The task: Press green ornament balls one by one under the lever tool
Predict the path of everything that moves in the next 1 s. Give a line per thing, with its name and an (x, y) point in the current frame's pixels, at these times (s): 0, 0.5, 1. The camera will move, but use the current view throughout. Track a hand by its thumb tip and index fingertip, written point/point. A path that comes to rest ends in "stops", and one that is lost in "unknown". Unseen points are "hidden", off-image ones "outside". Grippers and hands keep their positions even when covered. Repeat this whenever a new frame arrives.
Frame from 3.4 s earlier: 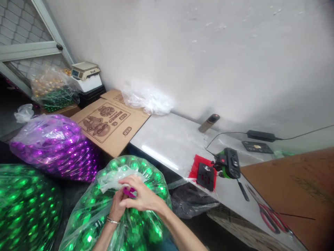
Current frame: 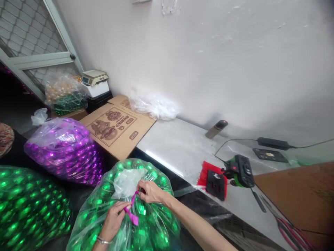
clear bag of green ornament balls: (128, 208) (127, 210) (123, 217)
pink ribbon: (133, 208) (130, 204) (122, 214)
left hand: (128, 207)/(132, 206) (129, 199)/(129, 209) (122, 210)/(125, 216)
right hand: (136, 197)/(136, 191) (141, 195)/(143, 192) (134, 195)/(136, 190)

